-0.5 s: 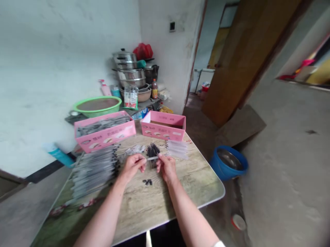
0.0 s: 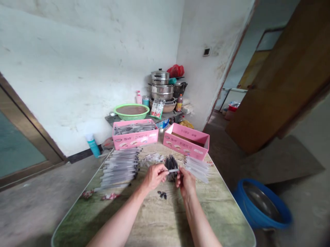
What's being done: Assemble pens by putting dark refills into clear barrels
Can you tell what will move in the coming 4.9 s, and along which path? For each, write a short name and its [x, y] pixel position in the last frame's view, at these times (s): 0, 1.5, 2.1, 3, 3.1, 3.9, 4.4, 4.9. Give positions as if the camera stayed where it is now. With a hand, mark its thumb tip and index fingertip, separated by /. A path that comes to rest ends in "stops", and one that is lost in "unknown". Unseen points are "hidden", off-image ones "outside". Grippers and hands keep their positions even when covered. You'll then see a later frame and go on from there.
clear pen barrel: [173, 171] [167, 167] [164, 169] [166, 167] [166, 167] [163, 170] [164, 169] [123, 151]
black pen tip: [167, 172] [162, 161] [158, 164] [162, 162] [162, 162] hidden hidden hidden
left hand: [169, 172]/[167, 174] [156, 161]/[157, 160] [158, 162]/[158, 161] [160, 163]/[159, 161] [160, 163]/[158, 162] [160, 163]/[160, 163] [162, 162]/[162, 162] [128, 150]/[128, 149]
right hand: [181, 165]/[180, 172] [169, 171]/[167, 167] [167, 173]/[164, 171] [169, 171]/[165, 168] [169, 171]/[166, 168] [166, 173]/[163, 170] [167, 172]/[163, 168] [176, 164]/[175, 161]

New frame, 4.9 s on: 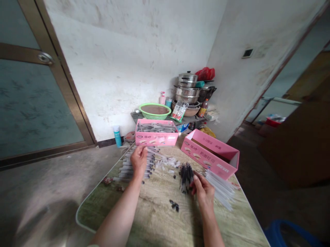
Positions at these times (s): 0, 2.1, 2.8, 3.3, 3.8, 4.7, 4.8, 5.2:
clear pen barrel: hidden [197, 187] [203, 181] [211, 180] [202, 179] [201, 177] stops
dark pen refill: hidden [183, 182] [181, 176] [189, 178] [187, 180] hidden hidden hidden
left hand: [148, 149]/[148, 147] [185, 185]/[181, 182] [177, 175]/[176, 177] [178, 181]/[178, 182] [180, 183]/[180, 183] [175, 175]/[181, 174] [177, 176]/[181, 175] [179, 176]/[180, 178]
right hand: [195, 177]/[193, 172] [199, 177]/[199, 183] [209, 178]/[209, 182] [219, 180]/[221, 184] [210, 178]/[212, 182] [208, 180]/[208, 180] stops

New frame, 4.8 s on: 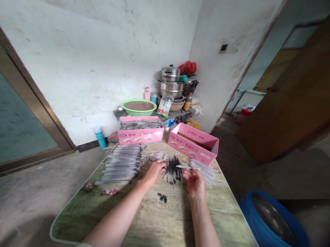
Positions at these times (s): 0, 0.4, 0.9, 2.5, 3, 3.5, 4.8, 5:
clear pen barrel: [185, 167] [184, 167] [178, 168] [179, 169] [179, 169] [175, 169] [171, 168] [172, 167]
right hand: [192, 169]/[192, 168] [191, 168]/[191, 169] [187, 167]/[188, 169] [184, 166]/[180, 171] [182, 166]/[179, 170] [181, 167]/[180, 170] stops

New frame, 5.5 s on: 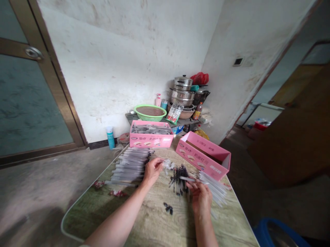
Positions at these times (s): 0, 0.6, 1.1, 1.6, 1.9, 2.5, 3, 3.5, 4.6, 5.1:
clear pen barrel: [190, 180] [188, 187] [184, 180] [177, 179] [173, 179] [173, 179] [174, 179] [174, 175] [140, 152] hidden
clear pen barrel: [212, 211] [212, 211] [212, 211] [212, 211] [212, 211] [212, 211] [212, 211] [212, 211] hidden [200, 197]
clear pen cap: hidden hidden [167, 166] [169, 167] [168, 170] [170, 172] [172, 173] [171, 168] hidden hidden
left hand: [164, 164]/[165, 162] [167, 176]/[170, 179] [167, 174]/[170, 174] [168, 167]/[170, 168] [170, 169]/[172, 171] [172, 169]/[174, 171] [175, 170]/[178, 171] [175, 172]/[175, 163] [142, 153]/[142, 146] [158, 163]/[162, 158]
right hand: [196, 180]/[197, 182] [190, 178]/[187, 178] [185, 179]/[180, 176] [180, 182]/[176, 179] [177, 183]/[172, 182] [176, 183]/[173, 177] [179, 182]/[173, 181] [177, 179]/[174, 173] [206, 181]/[204, 180] [199, 195]/[199, 197]

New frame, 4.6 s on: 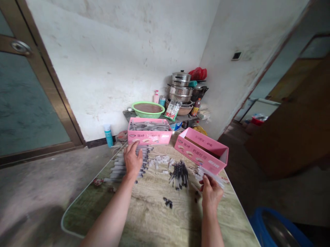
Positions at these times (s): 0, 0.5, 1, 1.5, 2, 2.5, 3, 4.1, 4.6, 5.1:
clear pen barrel: hidden [199, 191] [196, 186] [195, 181] [192, 180] [203, 176] [202, 176] hidden [195, 174] [183, 172]
dark pen refill: hidden hidden hidden [173, 175] [173, 177] [174, 171] [181, 175] hidden hidden hidden
left hand: [141, 150]/[141, 142] [157, 159]/[161, 154] [172, 176]/[174, 178] [168, 173]/[171, 172] [173, 178]/[172, 178] [170, 174]/[170, 176] [171, 177]/[171, 178] [166, 173]/[169, 173] [170, 174]/[173, 173] [173, 171]/[172, 169]
right hand: [205, 175]/[203, 175] [198, 188]/[198, 190] [200, 174]/[199, 180] [198, 173]/[198, 177] [194, 173]/[194, 177] [208, 176]/[211, 180] [208, 175]/[210, 179] unknown

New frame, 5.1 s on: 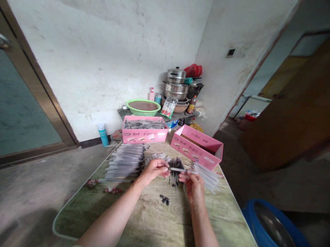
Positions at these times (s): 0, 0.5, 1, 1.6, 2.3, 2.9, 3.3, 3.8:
left hand: [169, 168]/[168, 167] [170, 169]/[168, 167] [170, 169]/[168, 168] [169, 167]/[167, 172] [172, 171]/[168, 171] [169, 166]/[167, 174] [169, 168]/[167, 172] [173, 172]/[171, 177]
right hand: [187, 171]/[188, 170] [186, 171]/[187, 170] [185, 171]/[186, 171] [185, 170]/[186, 170] [186, 170]/[186, 175] [185, 170]/[185, 172] [185, 170]/[184, 173] [188, 170]/[188, 177]

